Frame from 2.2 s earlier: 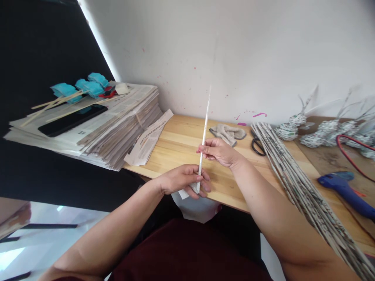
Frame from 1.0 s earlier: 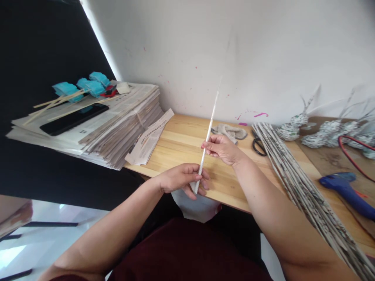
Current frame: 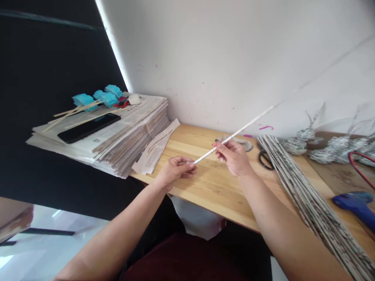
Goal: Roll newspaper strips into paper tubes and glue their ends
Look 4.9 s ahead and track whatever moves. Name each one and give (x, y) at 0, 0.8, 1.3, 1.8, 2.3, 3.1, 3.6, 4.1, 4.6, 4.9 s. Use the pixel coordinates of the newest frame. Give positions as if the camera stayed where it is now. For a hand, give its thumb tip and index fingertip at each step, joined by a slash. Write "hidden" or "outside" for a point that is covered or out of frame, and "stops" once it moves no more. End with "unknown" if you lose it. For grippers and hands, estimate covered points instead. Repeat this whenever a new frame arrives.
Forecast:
long rolled paper tube: (267, 112) (283, 150) (280, 160) (274, 164) (282, 167) (243, 205) (251, 208) (248, 218) (249, 218) (240, 215)
left hand: (196, 165)/(193, 163) (199, 128)/(199, 128) (205, 126)/(204, 125) (205, 127)/(205, 125) (201, 127)/(201, 126) (198, 122)/(201, 129) (190, 125)/(194, 130) (191, 125)/(194, 131) (193, 126)/(197, 133) (193, 125)/(199, 133)
right hand: (216, 144)/(214, 146) (230, 136)/(229, 139) (228, 137)/(229, 140) (229, 137)/(229, 141) (214, 151)/(215, 146) (223, 168)/(220, 176) (228, 181)/(229, 184) (240, 184)/(232, 199) (272, 182)/(276, 193) (211, 166)/(213, 156)

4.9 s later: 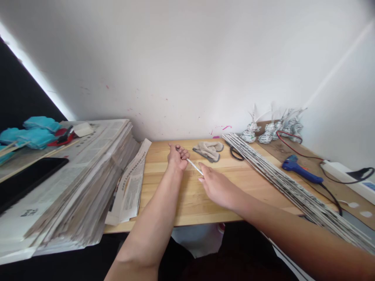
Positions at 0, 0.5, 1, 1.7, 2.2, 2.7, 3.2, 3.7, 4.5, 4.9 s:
long rolled paper tube: (240, 212) (229, 207) (229, 204) (227, 207) (230, 208) (231, 204) (229, 209) (232, 205) (230, 204) (231, 201)
left hand: (168, 142)/(178, 148) (170, 140)/(178, 147) (169, 139)/(178, 150) (168, 139)/(178, 149) (169, 140)/(179, 148) (170, 140)/(180, 146) (172, 139)/(183, 146) (179, 140)/(186, 143) (183, 144)/(186, 141) (186, 140)/(190, 139)
right hand: (201, 177)/(199, 167) (201, 171)/(201, 180) (195, 168)/(195, 178) (196, 165)/(195, 174) (194, 166)/(196, 177) (201, 172)/(201, 180) (194, 167)/(195, 174) (196, 162)/(196, 157) (193, 159)/(191, 153) (192, 151)/(193, 151)

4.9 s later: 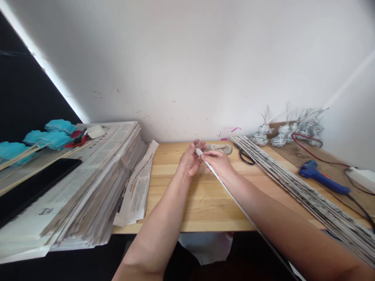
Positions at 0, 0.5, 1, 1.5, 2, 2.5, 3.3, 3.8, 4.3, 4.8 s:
long rolled paper tube: (241, 209) (241, 210) (242, 211) (246, 211) (253, 209) (247, 209) (249, 210) (246, 209) (249, 209) (245, 211)
left hand: (194, 143)/(198, 142) (213, 154)/(209, 150) (209, 151)/(209, 151) (203, 150)/(205, 150) (203, 148)/(205, 148) (203, 148)/(206, 147) (203, 147)/(204, 146) (202, 147)/(204, 145) (204, 150)/(207, 145) (206, 152)/(208, 146)
right hand: (200, 154)/(201, 154) (209, 148)/(211, 149) (209, 152)/(208, 150) (212, 162)/(209, 169) (214, 163)/(210, 172) (215, 165)/(210, 171) (216, 170)/(210, 170) (219, 172)/(213, 175) (222, 174)/(213, 177) (224, 178)/(216, 184)

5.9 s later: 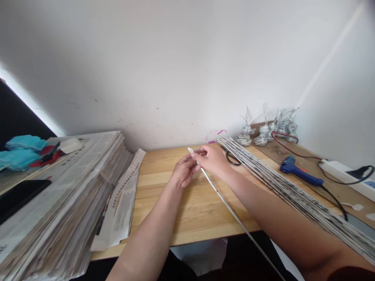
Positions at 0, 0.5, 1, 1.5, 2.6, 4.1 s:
long rolled paper tube: (232, 212) (236, 218) (240, 224) (239, 223) (239, 217) (238, 217)
blue hot glue gun: (298, 171) (298, 171) (300, 170) (313, 171) (230, 156) (229, 156)
left hand: (197, 158)/(199, 152) (196, 158)/(198, 156) (196, 161)/(197, 156) (200, 163)/(201, 158) (207, 164)/(207, 159) (208, 164)/(205, 159)
right hand: (193, 154)/(197, 155) (200, 154)/(200, 157) (297, 173)/(293, 163) (309, 175)/(312, 168) (230, 164)/(229, 165) (229, 165)/(232, 168)

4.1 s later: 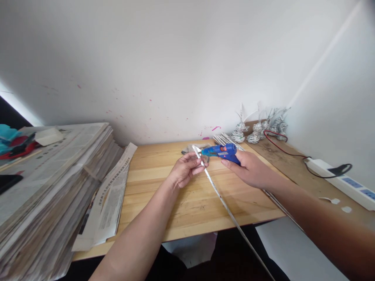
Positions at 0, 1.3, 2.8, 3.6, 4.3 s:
long rolled paper tube: (230, 212) (229, 212) (231, 215) (221, 198) (217, 195)
blue hot glue gun: (224, 152) (224, 154) (277, 164) (283, 164) (283, 164)
left hand: (202, 160)/(199, 155) (202, 161)/(199, 155) (201, 160)/(199, 154) (187, 152)/(187, 148) (188, 152)/(187, 150)
right hand: (224, 161)/(226, 165) (223, 163)/(225, 166) (257, 162)/(255, 160) (189, 161)/(195, 168) (191, 159)/(191, 168)

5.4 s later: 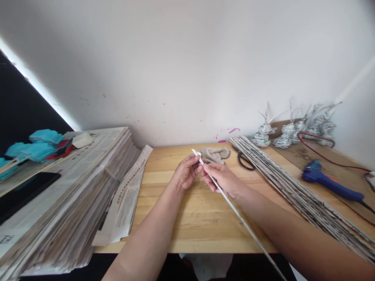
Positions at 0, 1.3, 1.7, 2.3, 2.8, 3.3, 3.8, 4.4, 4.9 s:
left hand: (200, 157)/(200, 157) (201, 159)/(201, 158) (193, 152)/(200, 155) (199, 158)/(202, 163) (198, 156)/(199, 158) (199, 157)/(202, 158) (195, 152)/(203, 156) (200, 155)/(204, 157) (197, 154)/(199, 155)
right hand: (203, 164)/(205, 175) (204, 166)/(208, 181) (206, 163)/(208, 178) (205, 167)/(213, 180) (204, 166)/(207, 179) (203, 166)/(206, 178) (205, 166)/(206, 179) (204, 165)/(208, 178) (202, 168)/(205, 179)

